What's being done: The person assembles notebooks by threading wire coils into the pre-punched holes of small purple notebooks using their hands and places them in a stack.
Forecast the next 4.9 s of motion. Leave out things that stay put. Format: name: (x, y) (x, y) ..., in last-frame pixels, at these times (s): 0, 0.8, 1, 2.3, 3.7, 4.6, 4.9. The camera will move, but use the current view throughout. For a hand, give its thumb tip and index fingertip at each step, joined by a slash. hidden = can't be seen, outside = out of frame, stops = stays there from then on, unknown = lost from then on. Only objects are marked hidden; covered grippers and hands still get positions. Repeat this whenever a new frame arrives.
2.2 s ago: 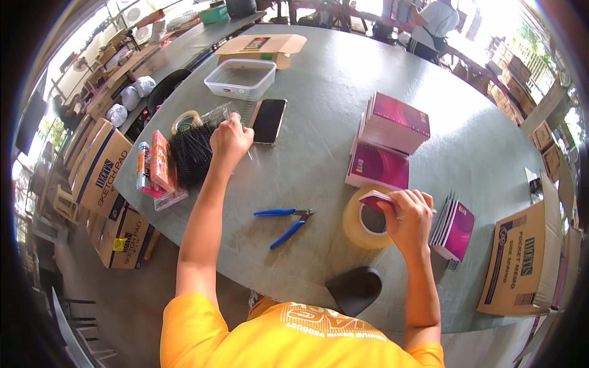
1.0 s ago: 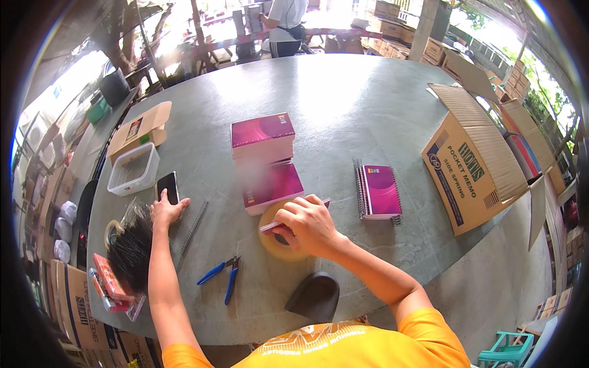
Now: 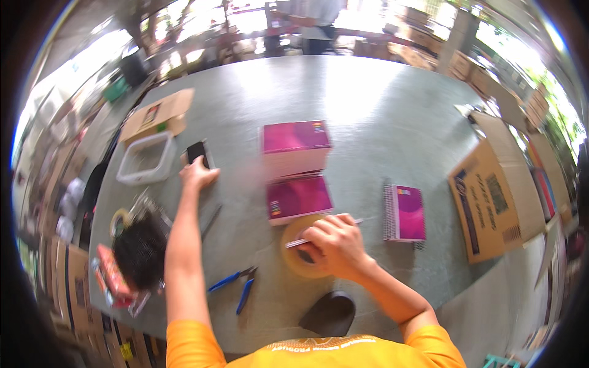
small purple notebook: (319, 236) (315, 229) (314, 232) (317, 229) (313, 227) (317, 229) (311, 223)
black rubber pad: (329, 314) (329, 314) (329, 314) (329, 314) (329, 314) (292, 260) (293, 260)
black wire coil: (212, 221) (213, 219) (220, 228) (270, 249) (258, 243) (256, 243) (264, 227)
left hand: (209, 174)/(194, 158) (221, 219)/(219, 213) (230, 229)/(220, 218) (282, 243)/(277, 233) (264, 237)/(254, 233) (268, 247)/(278, 224) (277, 237)/(283, 215)
right hand: (301, 247)/(306, 241) (301, 233)/(302, 225) (298, 234)/(297, 225) (287, 231)/(292, 222) (280, 234)/(283, 228) (329, 232)/(323, 223) (321, 229)/(318, 221)

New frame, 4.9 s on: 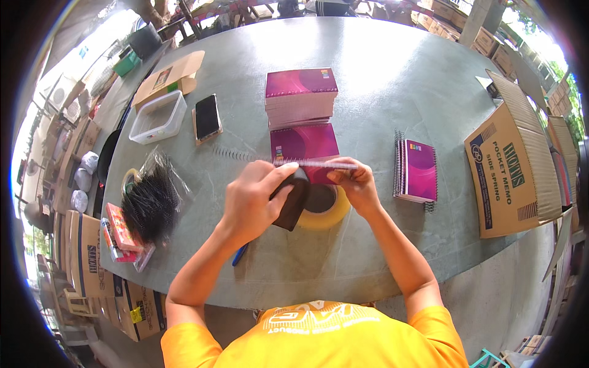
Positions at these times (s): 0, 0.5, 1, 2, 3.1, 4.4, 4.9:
small purple notebook: (318, 171) (318, 177) (323, 175) (325, 183) (329, 180) (422, 163) (422, 169)
black rubber pad: (290, 200) (310, 213) (322, 199) (329, 279) stops
black wire coil: (258, 158) (300, 171) (289, 166) (311, 176) (308, 169) (407, 160) hidden
left hand: (278, 179)/(283, 155) (297, 189)/(308, 170) (303, 172)/(313, 153) (336, 232)/(338, 219) (351, 188)/(358, 181) outside (382, 343)/(394, 327)
right hand: (327, 178)/(325, 169) (326, 184)/(321, 176) (326, 183)/(320, 174) (334, 184)/(329, 171) (345, 188)/(343, 177) (411, 178)/(430, 164) (288, 164)/(282, 146)

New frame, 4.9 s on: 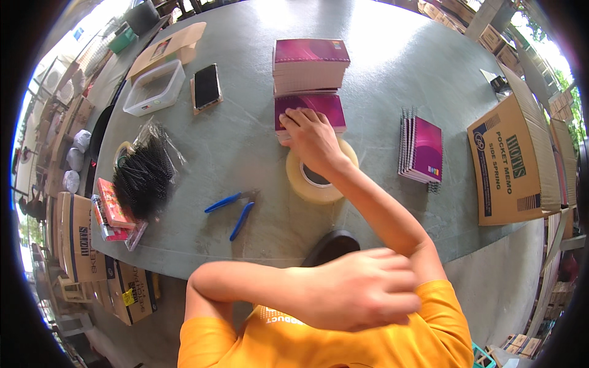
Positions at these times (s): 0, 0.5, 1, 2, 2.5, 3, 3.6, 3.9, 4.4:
small purple notebook: (310, 112) (319, 136) (326, 150) (318, 143) (315, 140) (320, 136) (316, 136) (324, 138) (327, 138)
black wire coil: hidden hidden hidden (216, 129) (264, 169) (251, 145) (272, 139) stops
left hand: (394, 323)/(406, 306) (303, 155)/(299, 141) (316, 166)/(315, 153) (218, 135)/(217, 130) (261, 165)/(261, 146) (262, 138)/(256, 129) (280, 139)/(273, 130) (271, 143)/(267, 127) (277, 150)/(270, 141)
right hand: (289, 136)/(283, 117) (355, 145)/(360, 126) (324, 151)/(333, 123) (306, 150)/(313, 144) (304, 144)/(313, 140) (302, 139)/(310, 131) (303, 142)/(298, 133) (290, 140)/(288, 130) (292, 142)/(289, 132)

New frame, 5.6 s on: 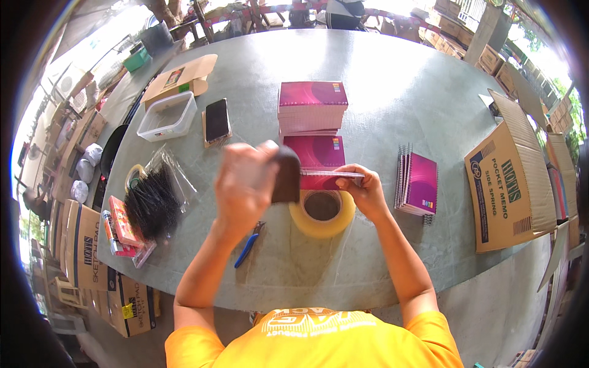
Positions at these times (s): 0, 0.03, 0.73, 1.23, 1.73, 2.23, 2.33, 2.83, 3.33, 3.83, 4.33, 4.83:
small purple notebook: (322, 179) (320, 180) (325, 179) (338, 176) (335, 182) (326, 185) (328, 187) (335, 183) (336, 187) (334, 187) (387, 168) (413, 184)
black rubber pad: (283, 176) (274, 168) (306, 180) (326, 182) (343, 224) (338, 275) stops
black wire coil: (306, 172) (301, 171) (328, 172) (320, 174) (312, 175) (305, 184) (305, 186) (331, 180) (334, 179) (337, 180) (391, 156) (431, 193)
left hand: (274, 168)/(279, 150) (272, 167)/(276, 149) (296, 165)/(297, 150) (311, 161)/(317, 145) (335, 202)/(341, 185) (325, 188)/(323, 177) (329, 189)/(325, 179) (334, 191)/(333, 177) (350, 191)/(347, 172) (361, 189)/(364, 184) (370, 175)/(375, 157) (404, 186)/(398, 173)
right hand: (333, 181)/(330, 173) (333, 181)/(329, 173) (331, 182)/(326, 173) (333, 183)/(326, 172) (330, 187)/(322, 175) (332, 194)/(327, 179) (331, 198)/(328, 182) (350, 188)/(344, 178) (349, 193)/(350, 187) (358, 193)/(353, 186) (413, 169)/(411, 159) (430, 181)/(434, 171)

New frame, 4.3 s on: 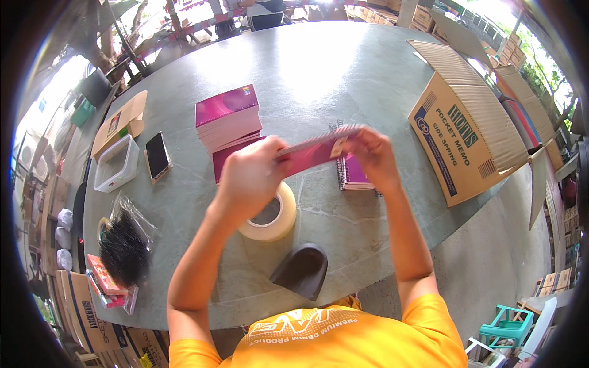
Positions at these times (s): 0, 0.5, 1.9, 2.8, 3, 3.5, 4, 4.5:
small purple notebook: (315, 154) (360, 160) (362, 154) stops
small purple notebook: (232, 158) (232, 158) (223, 194) (233, 191) (231, 192) (227, 192) (252, 180) (254, 181)
black wire coil: (313, 141) (380, 163) hidden hidden hidden hidden hidden hidden
black wire coil: hidden hidden hidden (170, 205) (183, 212) (179, 215) (181, 219) (183, 211)
black wire coil: hidden hidden hidden (182, 207) (192, 197) (182, 216) (172, 237) (173, 250)
left hand: (293, 168)/(292, 148) (344, 166)/(336, 155) (153, 199)/(149, 197) (173, 212)/(170, 220) (183, 209)/(179, 213) (181, 211)/(185, 204) (174, 215)/(174, 208) (178, 213)/(177, 205)
right hand: (343, 146)/(338, 137) (374, 152)/(377, 140) (258, 187)/(256, 177) (252, 185)/(261, 178) (248, 185)/(254, 177) (246, 186)/(248, 181) (246, 189)/(247, 185) (241, 190)/(241, 185)

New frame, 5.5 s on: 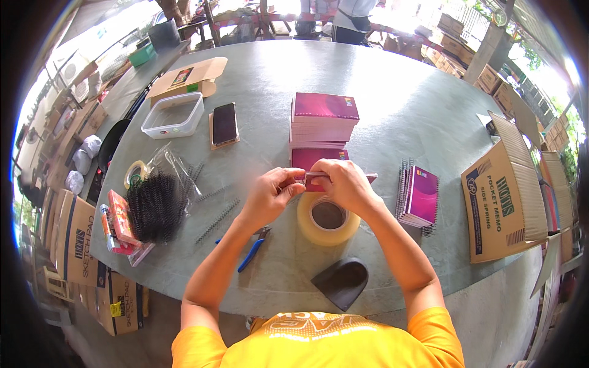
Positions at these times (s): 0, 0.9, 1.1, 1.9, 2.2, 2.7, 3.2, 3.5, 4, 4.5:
small purple notebook: (338, 180) (337, 178) (335, 179) (336, 182) (335, 188) (341, 187) (337, 187) (333, 194) (332, 194) (326, 193)
black rubber pad: (341, 282) (341, 282) (341, 282) (309, 196) (313, 200) (331, 195) (335, 244) (330, 278) (330, 278) (340, 235)
black wire coil: (293, 179) (283, 175) (276, 174) (277, 165) (283, 149) (299, 175) (304, 171) (313, 187) (309, 187) (284, 190)
left hand: (302, 186)/(301, 174) (289, 184)/(289, 173) (286, 176)/(283, 167) (287, 186)/(294, 165) (294, 185)/(308, 160) (312, 177)/(320, 155) (330, 237)/(335, 218) (321, 199)/(325, 186) (320, 186)/(317, 184) (316, 235)/(325, 211)
right hand: (314, 179)/(315, 174) (307, 177)/(313, 167) (306, 179)/(310, 166) (343, 183)/(339, 174) (342, 191)/(340, 181) (340, 194)/(335, 183) (344, 191)/(341, 179) (343, 197)/(338, 187) (343, 198)/(338, 188) (345, 192)/(340, 188)

